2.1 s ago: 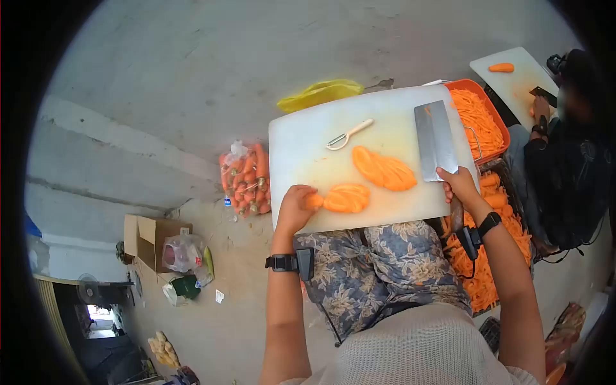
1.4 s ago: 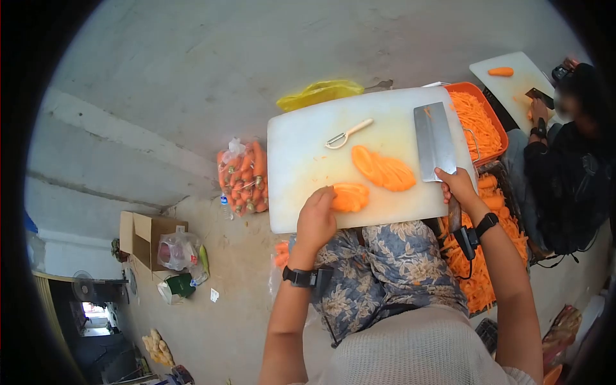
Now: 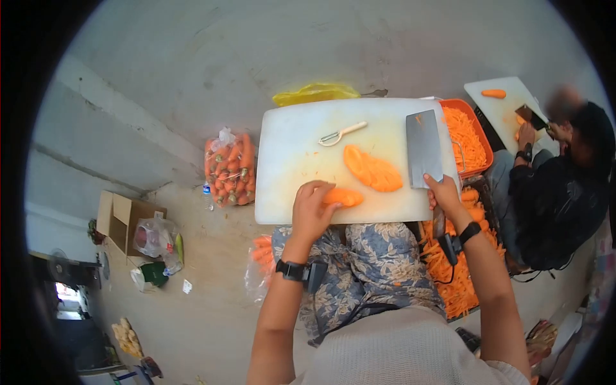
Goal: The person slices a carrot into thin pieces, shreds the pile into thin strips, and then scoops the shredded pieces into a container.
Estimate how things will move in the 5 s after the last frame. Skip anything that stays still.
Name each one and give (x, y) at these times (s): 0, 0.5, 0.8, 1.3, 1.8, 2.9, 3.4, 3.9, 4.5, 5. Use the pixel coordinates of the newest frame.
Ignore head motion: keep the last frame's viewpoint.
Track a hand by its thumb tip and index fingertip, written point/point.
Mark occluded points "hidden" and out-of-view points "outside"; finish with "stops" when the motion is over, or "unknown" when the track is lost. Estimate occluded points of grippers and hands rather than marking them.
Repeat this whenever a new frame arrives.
steel cleaver: (424, 152) (337, 185) (347, 188) (340, 191) (331, 187) (330, 185) (331, 182) (333, 175) (330, 174) (334, 178)
right hand: (425, 174)/(427, 184) (371, 206)/(383, 207) (382, 207)/(395, 208) (382, 208)/(388, 207) (370, 204)/(381, 205) (368, 207)/(378, 209) (368, 207)/(379, 209) (366, 202)/(375, 202) (367, 192)/(376, 193) (370, 197)/(383, 197)

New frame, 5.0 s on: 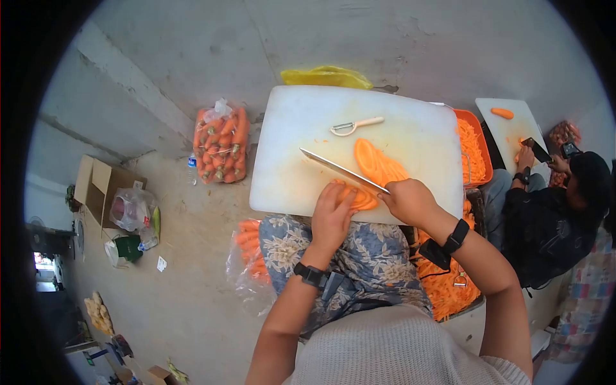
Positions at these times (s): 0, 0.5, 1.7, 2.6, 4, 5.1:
steel cleaver: (345, 171) (357, 186) (340, 172) (369, 176) (355, 173) (355, 171)
right hand: (381, 197)/(392, 198) (394, 212)/(407, 215) (375, 203)/(385, 205) (402, 207)/(413, 213) (388, 200)/(398, 205) (385, 202)/(395, 205)

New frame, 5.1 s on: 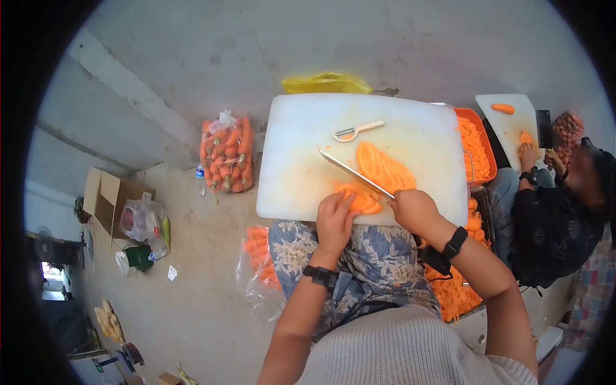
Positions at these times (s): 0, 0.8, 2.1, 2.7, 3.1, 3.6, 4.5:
right hand: (388, 203)/(399, 206) (386, 205)/(397, 207) (389, 206)/(402, 208) (388, 211)/(398, 214) (390, 207)/(398, 212) (387, 216)/(396, 219) (390, 204)/(398, 206)

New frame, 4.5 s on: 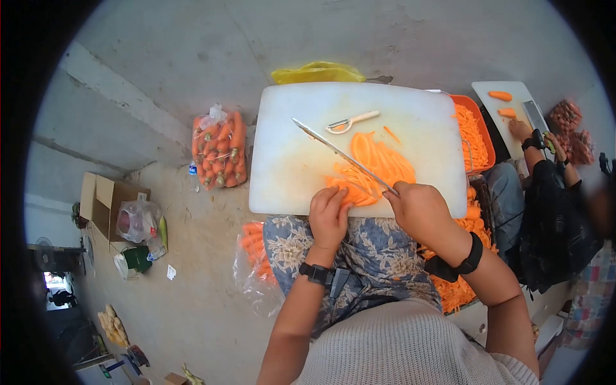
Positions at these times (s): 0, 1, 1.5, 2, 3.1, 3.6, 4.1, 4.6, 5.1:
steel cleaver: (346, 157) (352, 163) (349, 166) (350, 172) (347, 163) (342, 174) (350, 162) (349, 167) (346, 173)
right hand: (386, 198)/(396, 199) (388, 202)/(400, 206) (387, 206)/(399, 209) (384, 206)/(393, 206) (383, 200)/(393, 203) (379, 208)/(386, 210) (383, 204)/(393, 205) (386, 202)/(395, 205) (382, 207)/(391, 211)

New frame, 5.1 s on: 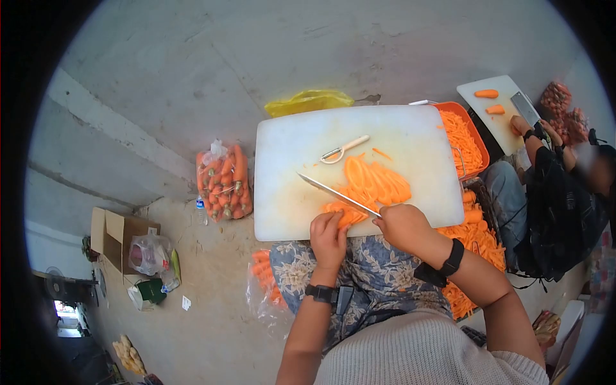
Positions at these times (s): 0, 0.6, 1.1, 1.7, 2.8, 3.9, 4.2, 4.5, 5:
steel cleaver: (340, 196) (340, 187) (338, 199) (339, 198) (336, 182) (335, 204) (327, 195) (339, 202) (335, 210)
left hand: (347, 225)/(341, 212) (347, 224)/(340, 212) (347, 225)/(341, 213) (337, 227)/(327, 217) (344, 226)/(337, 216) stops

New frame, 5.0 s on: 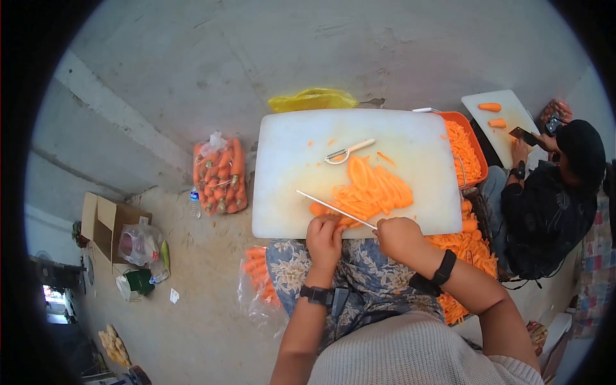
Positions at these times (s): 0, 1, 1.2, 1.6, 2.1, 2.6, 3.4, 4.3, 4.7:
steel cleaver: (337, 210) (341, 203) (336, 188) (342, 200) (340, 203) (337, 202) (335, 207) (329, 195) (333, 196)
right hand: (379, 235)/(385, 236) (378, 231)/(387, 235) (379, 222)/(389, 224) (379, 230)/(390, 231) (376, 231)/(386, 233) stops

